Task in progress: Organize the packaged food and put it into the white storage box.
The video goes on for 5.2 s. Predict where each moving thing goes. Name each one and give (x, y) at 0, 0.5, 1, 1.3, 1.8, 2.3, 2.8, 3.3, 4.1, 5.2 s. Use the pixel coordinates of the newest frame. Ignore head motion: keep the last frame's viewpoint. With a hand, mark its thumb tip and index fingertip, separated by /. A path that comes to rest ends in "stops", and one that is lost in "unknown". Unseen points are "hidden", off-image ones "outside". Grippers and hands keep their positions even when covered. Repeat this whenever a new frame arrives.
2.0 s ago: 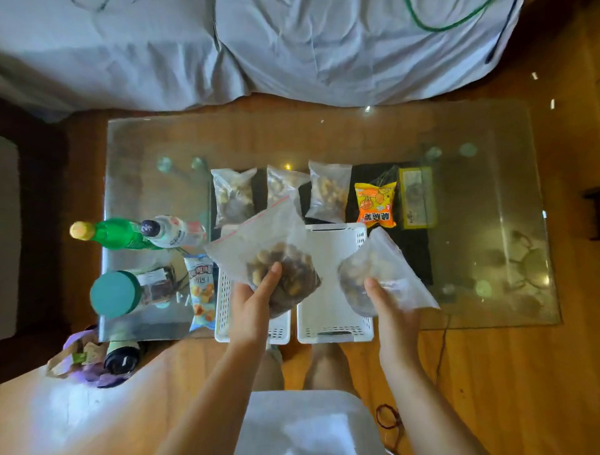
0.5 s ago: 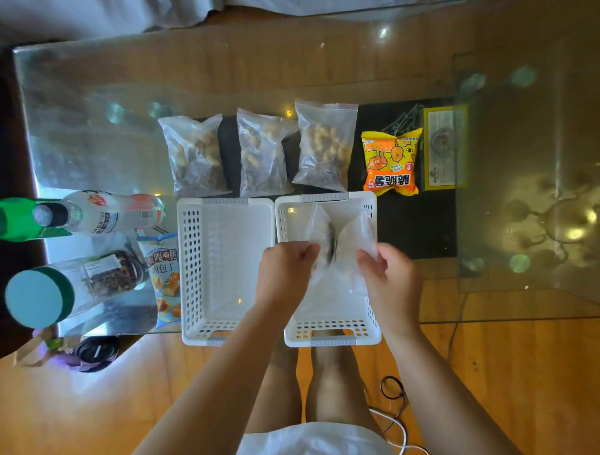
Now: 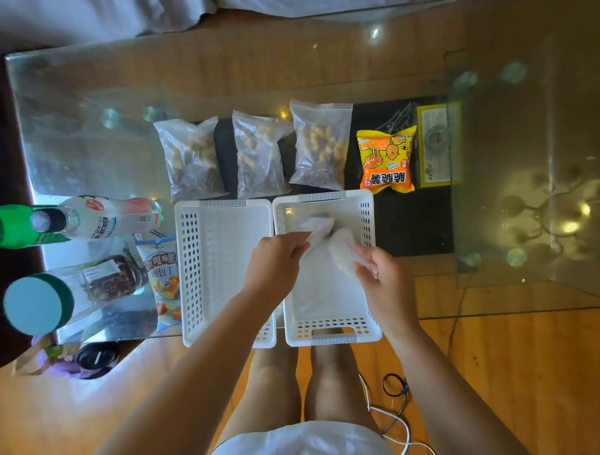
clear zip bag of nuts: (317, 231) (335, 218) (322, 211) (312, 200) stops
clear zip bag of nuts: (347, 250) (302, 265) (299, 246) (308, 238) stops
clear zip bag of nuts: (260, 155) (260, 155) (260, 155) (260, 155) (260, 155) (260, 155) (260, 155) (259, 156) (267, 134) (267, 133)
clear zip bag of nuts: (320, 146) (320, 146) (320, 146) (320, 146) (320, 146) (320, 146) (320, 146) (318, 151) (316, 130) (334, 134)
left hand: (300, 242)/(295, 261) (316, 215)/(325, 200) (296, 199)/(299, 198) (251, 200)/(259, 201) (273, 274)/(277, 245) (290, 232)/(273, 213) (254, 118)/(260, 104) (249, 114)/(255, 122) (279, 133)/(258, 117) (250, 135)/(247, 157)
right hand: (352, 261)/(352, 249) (318, 270)/(314, 266) (308, 237)/(305, 225) (311, 278)/(312, 234) (301, 227)/(306, 188) (306, 214)/(313, 177) (318, 126)/(319, 100) (323, 108)/(320, 109) (320, 115)/(327, 104) (338, 131)/(341, 125)

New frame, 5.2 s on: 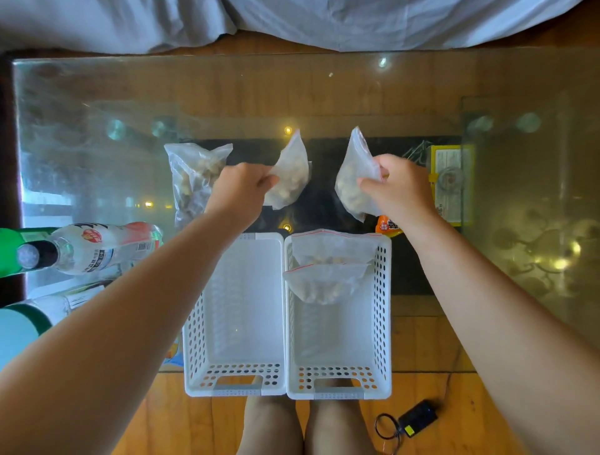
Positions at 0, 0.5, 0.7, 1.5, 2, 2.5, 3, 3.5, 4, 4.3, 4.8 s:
clear zip bag of nuts: (289, 174) (261, 230) (271, 364) (313, 369) (323, 370) (325, 358) stops
clear zip bag of nuts: (356, 176) (381, 176) (401, 243) (315, 366) (316, 349) (320, 319) stops
clear zip bag of nuts: (194, 180) (194, 180) (194, 180) (194, 180) (194, 180) (194, 180) (194, 180) (194, 180) (204, 186) (208, 188) (191, 189)
left hand: (269, 171)/(263, 194) (219, 221)/(249, 192) (206, 361)/(258, 322) (320, 407)/(339, 398) (304, 358)/(302, 344) (273, 340)/(276, 315) (192, 318)/(177, 290) (185, 295)/(182, 274) (192, 283)/(194, 257) (191, 283)/(197, 261) (189, 284)/(175, 256)
right hand: (362, 175)/(364, 167) (435, 172)/(410, 164) (481, 243)/(443, 220) (328, 368)/(316, 351) (348, 346)/(335, 324) (303, 332)/(308, 295) (294, 271)/(299, 232) (243, 230)/(242, 191) (193, 157)/(191, 135) (197, 157)/(195, 140) (176, 187)/(183, 180)

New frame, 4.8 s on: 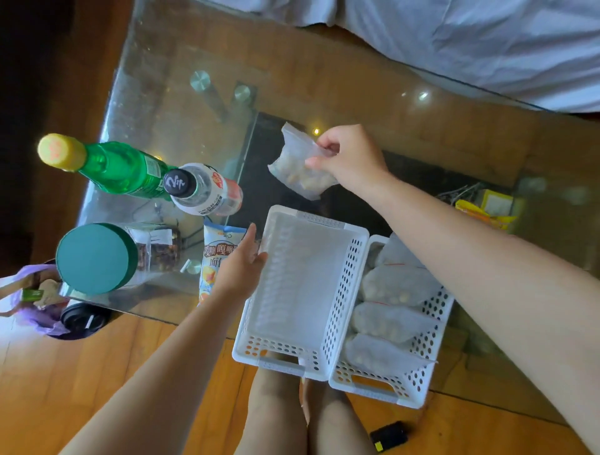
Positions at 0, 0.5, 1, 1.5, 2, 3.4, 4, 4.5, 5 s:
clear zip bag of nuts: (303, 164) (560, 289) (479, 381) (479, 381) (475, 388) (543, 409) (455, 346) (450, 342) (447, 344)
left hand: (264, 253)/(253, 222) (402, 326)/(420, 288) (411, 347)/(406, 337) (409, 341)/(407, 338) (483, 386)/(517, 365) (406, 326)/(413, 307) (398, 336)/(401, 316) (421, 342)/(409, 325) (391, 314)/(396, 277)
right hand: (302, 159)/(311, 155) outside (497, 401)/(499, 391) (496, 394)/(490, 390) (481, 406)/(484, 411) (551, 418)/(539, 424) (447, 332)/(457, 354) (462, 341)/(457, 348) (474, 240)/(495, 246)

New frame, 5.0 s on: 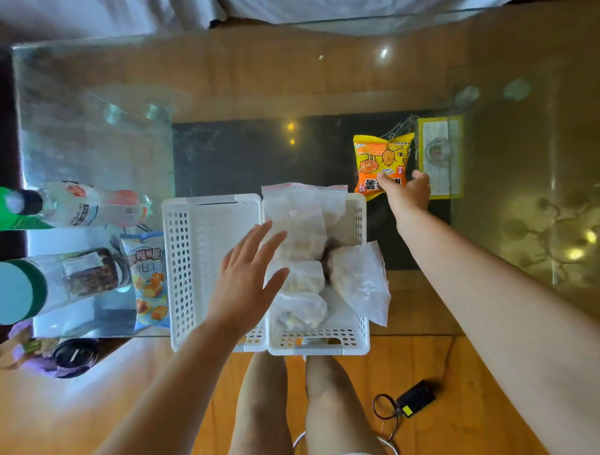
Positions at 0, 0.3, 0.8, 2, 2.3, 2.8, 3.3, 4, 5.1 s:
yellow-orange snack packet: (382, 163) (380, 162) (250, 128) (202, 290) (206, 285) (187, 292) (202, 283) (29, 325) (29, 325)
blue and white snack packet: (149, 280) (149, 280) (149, 280) (107, 269) (185, 263) (180, 265) (182, 262) (59, 326) (59, 326)
clear jar with green lid: (58, 281) (58, 281) (58, 281) (58, 281) (58, 281) (58, 281) (58, 281) (64, 276) (144, 301)
left hand: (286, 267)/(284, 230) (288, 268)/(285, 231) (158, 274)/(148, 249) (125, 299)/(107, 285) (200, 283)/(188, 273) (203, 305)/(195, 266) (210, 311)/(203, 269) outside (126, 305)/(108, 278)
right hand: (379, 171)/(412, 170) (369, 174)/(397, 175) (252, 152)/(287, 132) (221, 295)/(244, 276) (225, 286)/(243, 272) (214, 314)/(235, 274) (225, 299)/(236, 262) (120, 270)/(136, 238) (41, 229)/(29, 171)

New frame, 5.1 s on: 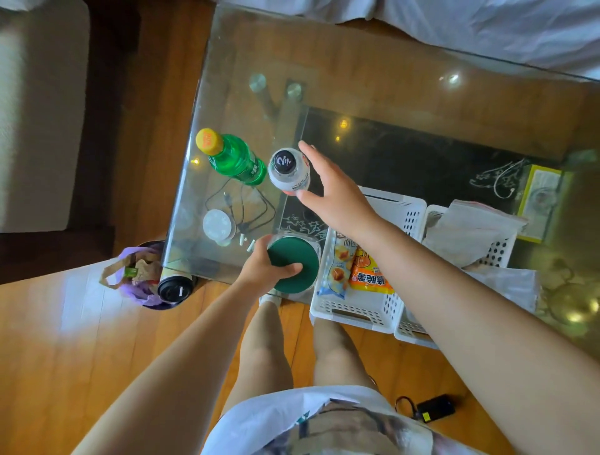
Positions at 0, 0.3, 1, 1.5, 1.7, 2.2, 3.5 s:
clear jar with green lid: (293, 264) (283, 261) (271, 259) (280, 260) stops
clear bottle with black cap: (289, 171) (284, 168) (310, 210) (309, 217) (307, 219) (308, 220) (315, 221)
green bottle with yellow cap: (232, 157) (232, 157) (232, 157) (232, 157) (232, 157) (235, 172) (268, 215)
left hand: (298, 265)/(272, 236) (289, 264)/(265, 236) (280, 264)/(261, 234) (292, 261)/(268, 233) (270, 219)/(222, 193) (233, 163)/(231, 152) (275, 272)/(266, 242)
right hand: (298, 189)/(301, 139) (272, 179)/(270, 143) (321, 217)/(309, 191) (312, 224)/(309, 202) (304, 229)/(306, 207) (304, 229)/(304, 206) (296, 230)/(330, 193)

